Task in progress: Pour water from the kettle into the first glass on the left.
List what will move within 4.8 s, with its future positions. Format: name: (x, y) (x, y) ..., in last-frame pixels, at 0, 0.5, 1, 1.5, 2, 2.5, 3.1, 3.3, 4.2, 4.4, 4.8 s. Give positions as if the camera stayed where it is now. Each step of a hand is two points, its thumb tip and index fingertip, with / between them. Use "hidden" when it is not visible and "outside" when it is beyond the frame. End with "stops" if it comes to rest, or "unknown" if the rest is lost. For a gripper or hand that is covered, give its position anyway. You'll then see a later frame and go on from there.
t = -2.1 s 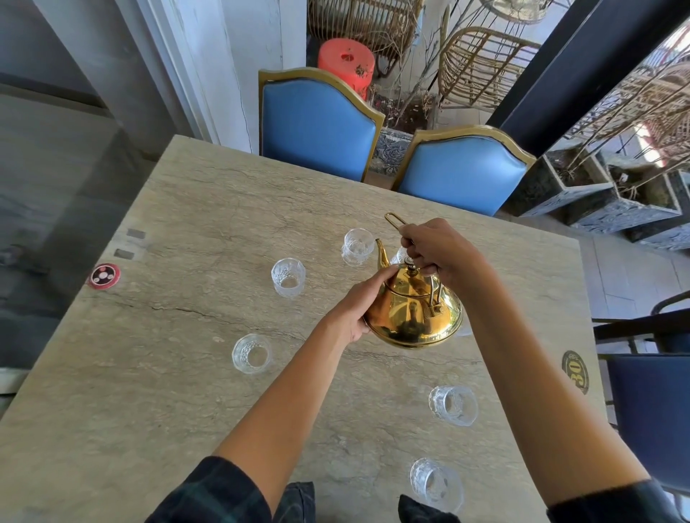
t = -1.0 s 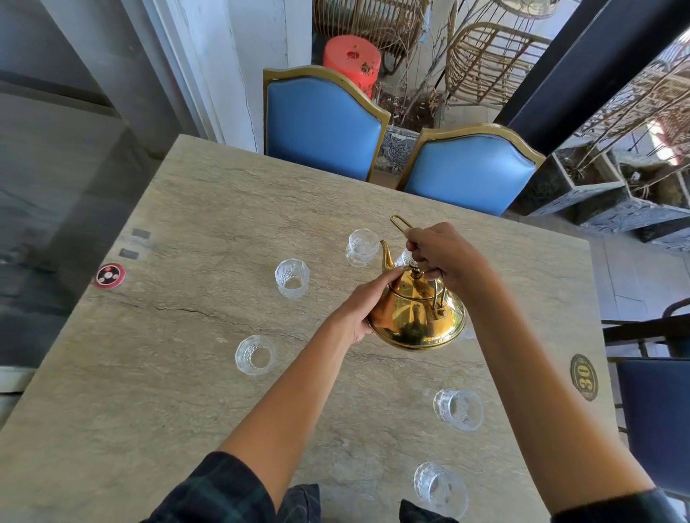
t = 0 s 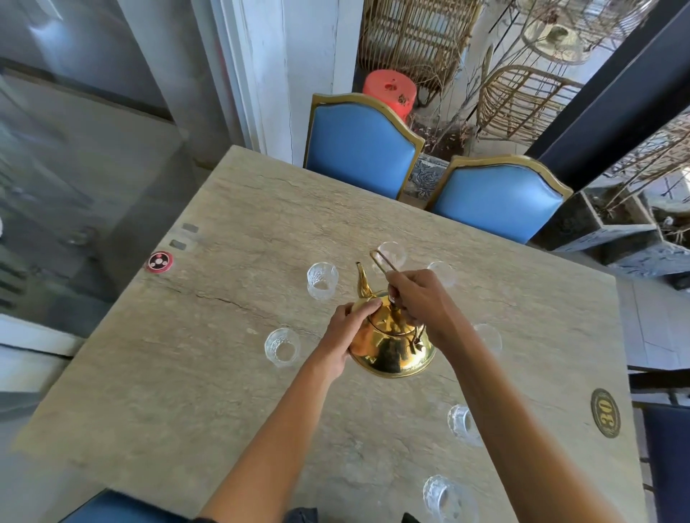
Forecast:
golden metal kettle: (392, 335) (365, 342) (369, 339) (372, 341) (375, 340) stops
left hand: (384, 300)/(375, 311) (352, 305)/(357, 322) (354, 301)/(362, 321) (356, 303)/(365, 321) (357, 302)/(366, 320) (359, 300)/(367, 316) stops
right hand: (389, 276)/(388, 297) (350, 278)/(351, 294) (349, 276)/(348, 289) (352, 276)/(352, 292) (352, 274)/(352, 290) (352, 272)/(351, 287) (355, 275)/(355, 289) stops

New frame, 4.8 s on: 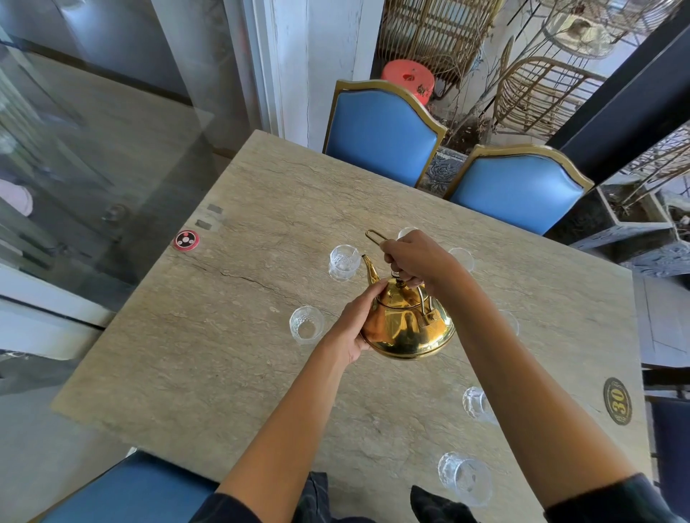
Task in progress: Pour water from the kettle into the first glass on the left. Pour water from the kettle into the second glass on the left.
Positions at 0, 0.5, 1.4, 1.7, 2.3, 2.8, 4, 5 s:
golden metal kettle: (406, 317) (405, 317) (390, 315) (392, 328) (385, 390) (379, 399) (383, 405) (383, 402)
left hand: (390, 278)/(395, 298) (387, 280)/(393, 298) (379, 282)/(382, 297) (380, 293)/(378, 307) (367, 343)/(363, 353) (352, 357)/(364, 369) stops
right hand: (388, 250)/(388, 264) (386, 250)/(386, 264) (385, 257)/(388, 275) (391, 269)/(393, 290) (361, 328)/(375, 357) (346, 336)/(356, 358) stops

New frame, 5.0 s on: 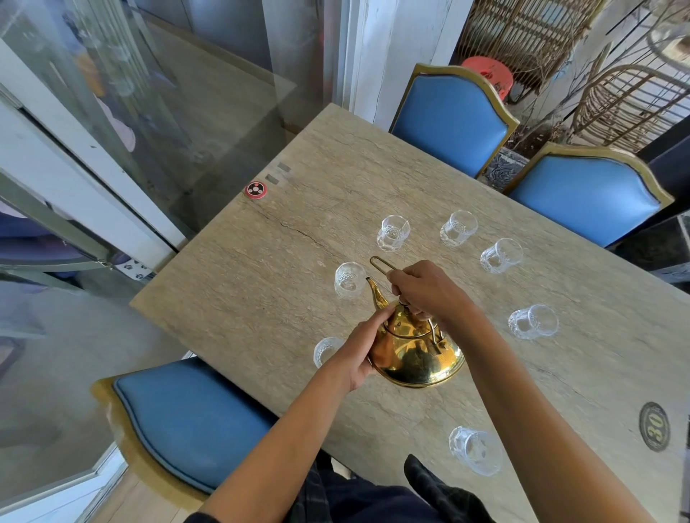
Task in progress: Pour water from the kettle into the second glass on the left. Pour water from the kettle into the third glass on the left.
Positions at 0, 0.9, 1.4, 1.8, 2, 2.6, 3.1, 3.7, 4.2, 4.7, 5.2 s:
golden metal kettle: (414, 345) (415, 344) (414, 346) (411, 345) (409, 345) (406, 343) (397, 345) (413, 383) (413, 425) (407, 436) (411, 444)
left hand: (392, 306)/(404, 320) (392, 304)/(403, 318) (391, 305)/(401, 319) (387, 306)/(397, 320) (387, 304)/(397, 319) (388, 305)/(397, 322) (391, 303)/(386, 320) (403, 343)/(378, 344) (389, 377)/(377, 382) (375, 390)/(382, 396) (378, 396)/(383, 399)
right hand: (393, 278)/(397, 297) (392, 277)/(395, 296) (390, 278)/(395, 296) (388, 278)/(394, 297) (388, 278)/(392, 296) (387, 278)/(390, 296) (389, 286)/(392, 304) (403, 324)/(414, 357) (387, 364)/(404, 399) (368, 373)/(380, 398) (373, 381)/(384, 403)

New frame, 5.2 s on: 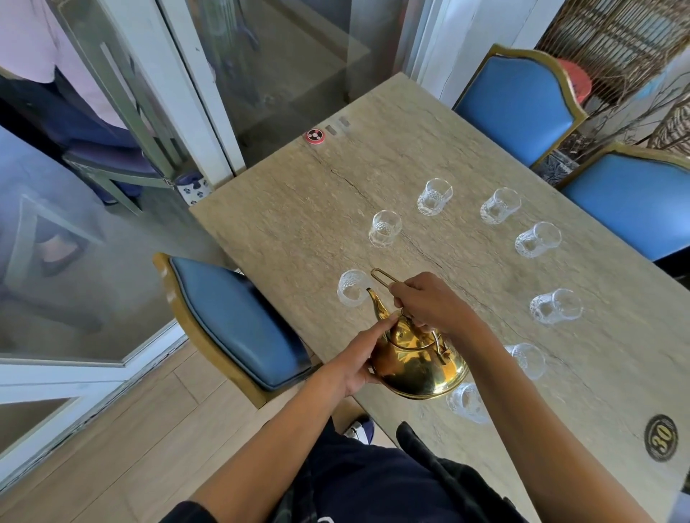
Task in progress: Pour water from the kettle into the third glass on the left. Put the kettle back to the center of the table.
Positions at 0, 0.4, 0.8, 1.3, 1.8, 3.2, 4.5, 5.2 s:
golden metal kettle: (416, 357) (419, 360) (421, 357) (421, 356) (423, 358) (422, 356) (412, 358) (395, 346)
left hand: (394, 316)/(396, 326) (396, 319)/(400, 328) (395, 316)/(399, 328) (394, 316)/(397, 327) (398, 317)/(400, 326) (399, 314)/(400, 324) (390, 321)/(393, 331) (395, 312)/(375, 304)
right hand: (394, 289)/(401, 307) (396, 293)/(403, 313) (397, 289)/(405, 311) (396, 289)/(404, 310) (397, 288)/(407, 310) (397, 287)/(407, 309) (394, 293)/(401, 316) (414, 303)/(405, 329)

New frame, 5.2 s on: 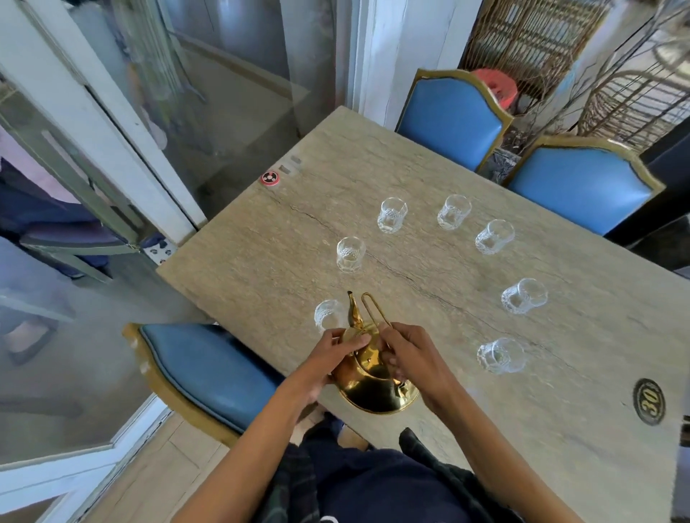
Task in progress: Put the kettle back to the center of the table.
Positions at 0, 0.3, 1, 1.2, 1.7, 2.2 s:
golden metal kettle: (374, 369) (395, 366) (423, 314) (426, 297) (432, 283) (435, 279)
left hand: (368, 335)/(352, 330) (404, 325)/(380, 323) (435, 292)/(408, 296) (438, 279)/(412, 298) (443, 267)/(420, 283) (437, 272)/(423, 278)
right hand: (381, 325)/(377, 352) (413, 326)/(402, 344) (439, 296)/(425, 299) (441, 281)/(428, 284) (448, 265)/(433, 271) (447, 266)/(434, 268)

